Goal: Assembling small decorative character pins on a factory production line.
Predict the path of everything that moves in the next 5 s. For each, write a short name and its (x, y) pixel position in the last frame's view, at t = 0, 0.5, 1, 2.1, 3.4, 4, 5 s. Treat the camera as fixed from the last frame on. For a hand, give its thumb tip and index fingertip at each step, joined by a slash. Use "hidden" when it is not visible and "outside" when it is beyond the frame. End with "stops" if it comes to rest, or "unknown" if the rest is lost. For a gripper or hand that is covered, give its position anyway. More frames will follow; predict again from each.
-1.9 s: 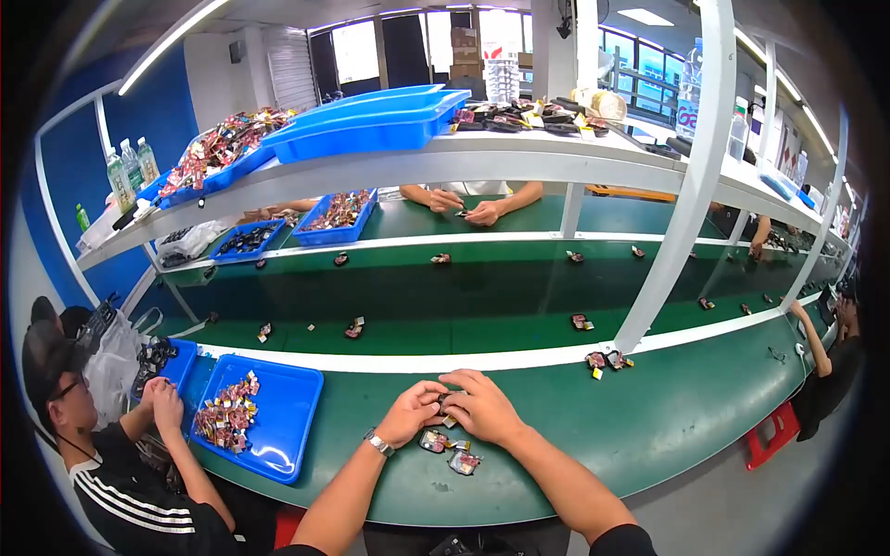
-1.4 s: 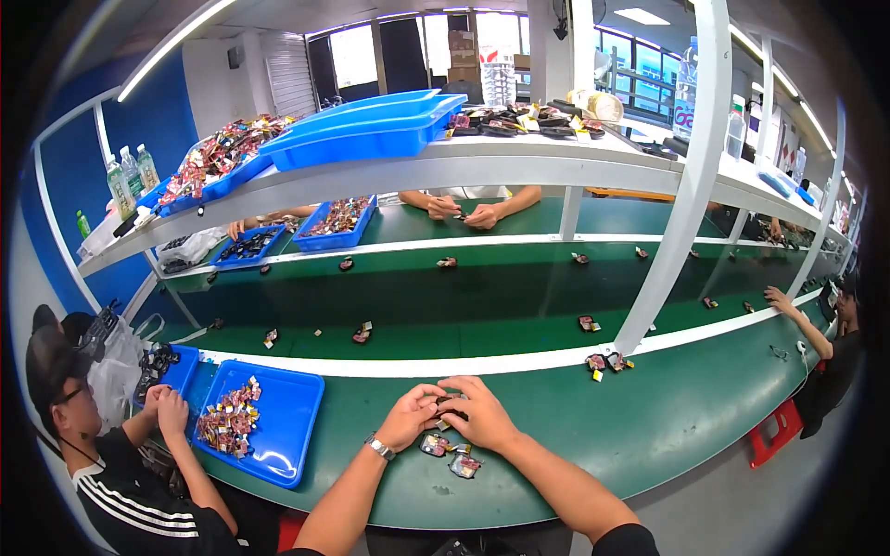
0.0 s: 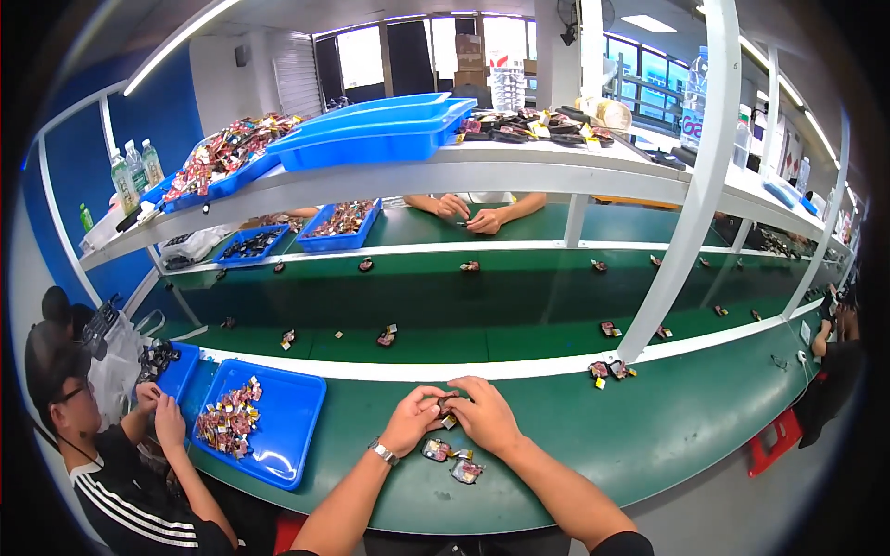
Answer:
small black casing with red insert: (448, 403) (444, 404) (445, 406) (445, 405) (442, 402) (474, 357) (557, 330)
small black casing with red insert: (387, 336) (387, 336) (387, 336) (387, 336) (387, 336) (387, 336) (391, 406)
left hand: (437, 407)/(443, 394) (438, 406)/(442, 394) (438, 405)/(442, 395) (437, 407)/(441, 396) (437, 405)/(439, 393) (432, 398)/(429, 376) (429, 394)/(444, 400)
right hand: (455, 411)/(450, 403) (457, 411)/(451, 404) (456, 413)/(447, 408) (449, 414)/(449, 406) (448, 413)/(447, 400) (474, 353)/(476, 343) (457, 428)/(457, 412)

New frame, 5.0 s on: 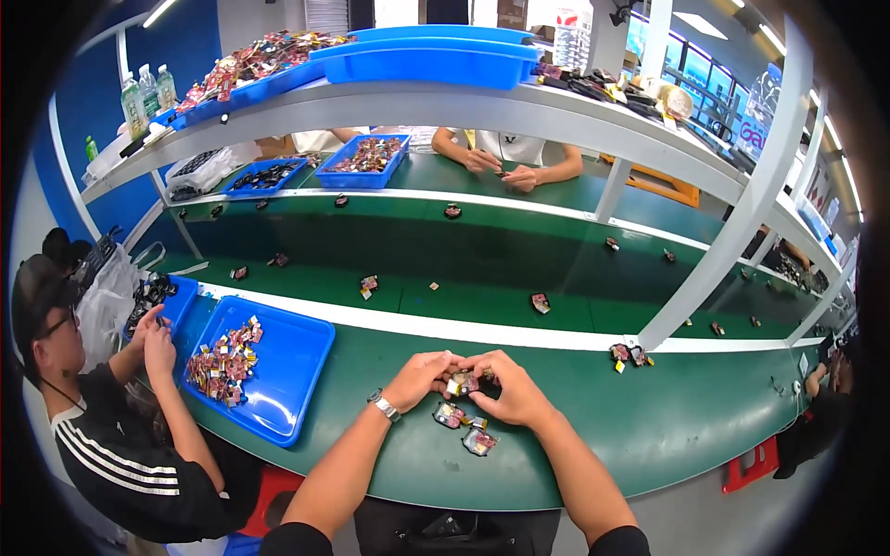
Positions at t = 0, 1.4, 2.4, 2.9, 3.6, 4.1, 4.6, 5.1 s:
left hand: (447, 353)/(461, 361) (452, 365)/(459, 354) (456, 372)/(463, 356) (456, 371)/(463, 358) (454, 368)/(459, 356) stops
right hand: (474, 394)/(479, 377) (466, 374)/(469, 362) (472, 379)/(469, 373) (468, 386)/(466, 380) (464, 380)/(461, 370) (459, 381)/(455, 367) (457, 377)/(453, 364) (464, 370)/(465, 362)

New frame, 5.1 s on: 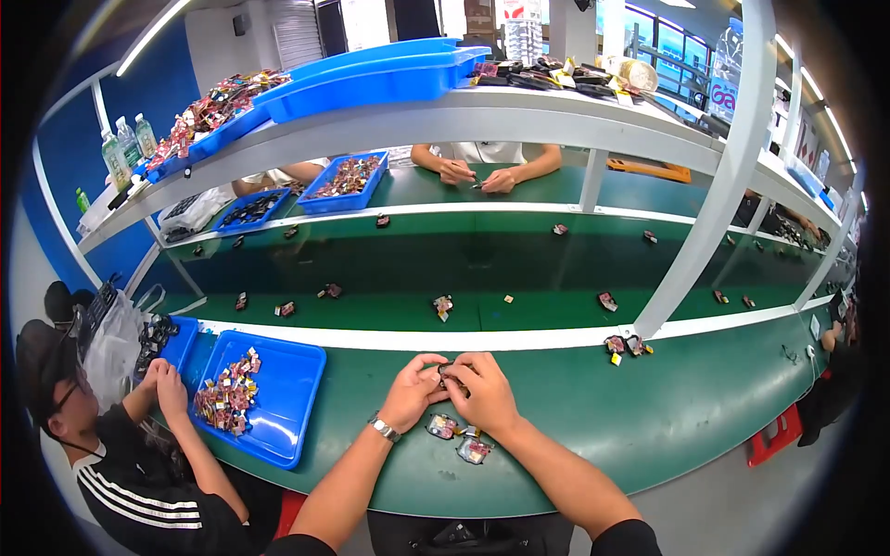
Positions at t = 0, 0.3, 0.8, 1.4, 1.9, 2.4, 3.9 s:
small black casing with red insert: (446, 374) (446, 375) (451, 371) (504, 313) (610, 300) stops
small black casing with red insert: (442, 306) (442, 306) (442, 306) (442, 306) (455, 295) (428, 393) (451, 389)
left hand: (438, 377)/(444, 361) (440, 376)/(444, 362) (439, 377)/(443, 363) (424, 363)/(426, 351) (432, 365)/(436, 355) (437, 367)/(457, 372) (444, 389)/(453, 370)
right hand: (452, 380)/(451, 372) (451, 381)/(450, 372) (449, 381)/(451, 371) (505, 323)/(515, 299) (470, 312)/(493, 287) (465, 398)/(459, 349) (460, 391)/(458, 385)

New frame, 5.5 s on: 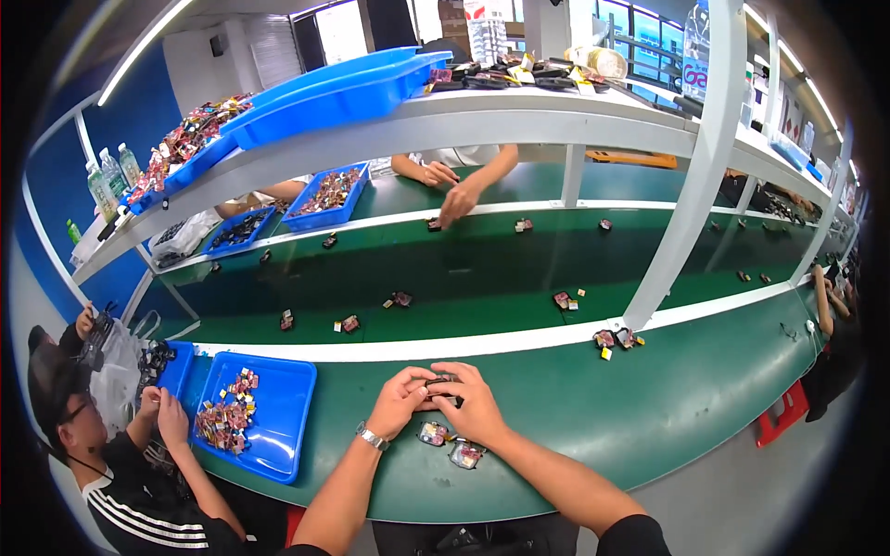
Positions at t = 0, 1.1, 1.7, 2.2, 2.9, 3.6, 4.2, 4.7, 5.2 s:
small black casing with red insert: (438, 385) (428, 388) (436, 389) (440, 386) (495, 318) (510, 316) stops
small black casing with red insert: (400, 299) (400, 299) (400, 299) (400, 299) (400, 299) (407, 331) (405, 421) (419, 405) (422, 404)
left hand: (427, 388)/(431, 376) (426, 386)/(433, 375) (431, 383)/(433, 374) (435, 390)/(437, 379) (433, 382)/(435, 370) (421, 374)/(428, 370) (435, 388)/(450, 381) stops
right hand: (438, 399)/(430, 387) (440, 392)/(439, 383) (444, 391)/(446, 375) (444, 386)/(447, 375) (508, 312)/(514, 306) (454, 336)/(459, 306) (459, 408)/(439, 383) (457, 404)/(456, 397) (451, 404)/(450, 397)

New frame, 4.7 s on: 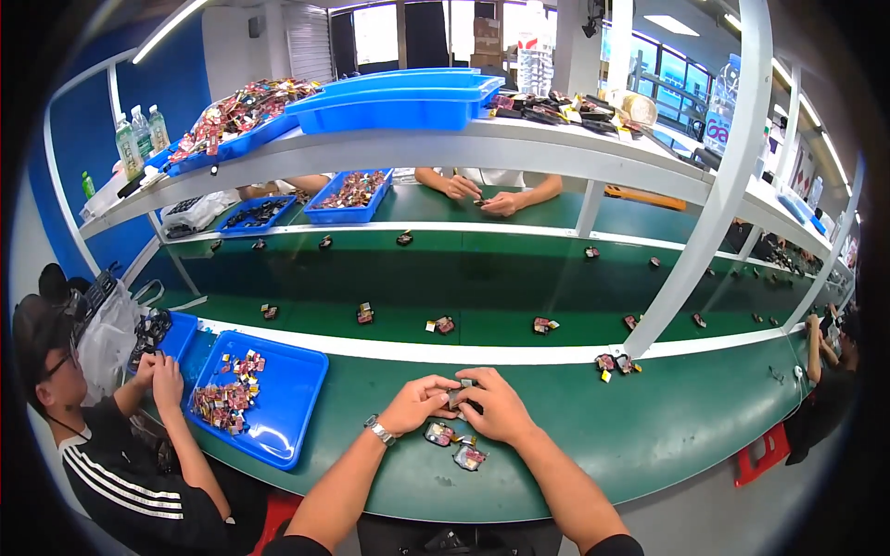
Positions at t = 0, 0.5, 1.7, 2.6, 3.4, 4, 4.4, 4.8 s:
small black casing with red insert: (456, 396) (458, 395) (467, 391) (466, 387) (456, 389) (462, 388) (482, 336) (493, 329)
small black casing with red insert: (444, 325) (444, 325) (444, 325) (444, 325) (444, 325) (444, 325) (444, 325) (507, 323)
left hand: (447, 395)/(458, 385) (444, 399)/(455, 384) (442, 398)/(452, 385) (437, 395)/(448, 383) (441, 391)/(450, 379) (446, 390)/(452, 383) (438, 379)/(440, 366) (441, 383)/(446, 373)
right hand: (464, 408)/(464, 401) (458, 407)/(458, 401) (453, 405)/(450, 397) (451, 404)/(446, 393) (451, 395)/(453, 386) (455, 394)/(457, 383) (488, 330)/(491, 328) (526, 336)/(547, 317)

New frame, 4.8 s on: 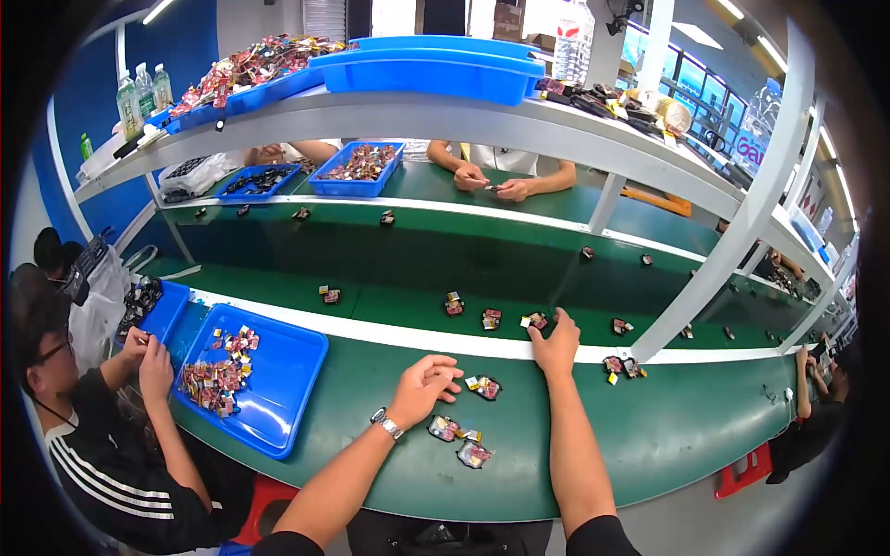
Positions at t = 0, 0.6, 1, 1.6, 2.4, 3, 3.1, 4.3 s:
small black casing with red insert: (537, 321) (499, 417) (503, 411) (518, 401) (524, 397) (518, 392) (519, 392) (526, 386)
left hand: (448, 374)/(453, 364) (447, 375)/(462, 376) (448, 381)/(458, 366) (451, 393)/(461, 371) (447, 382)/(455, 371) stops
right hand: (535, 331)/(558, 312) (473, 403)/(469, 363) (471, 400)/(464, 379) (465, 393)/(465, 388) (458, 393)/(456, 385) (455, 393)/(452, 382) (454, 393)/(451, 383) (460, 384)/(460, 375)

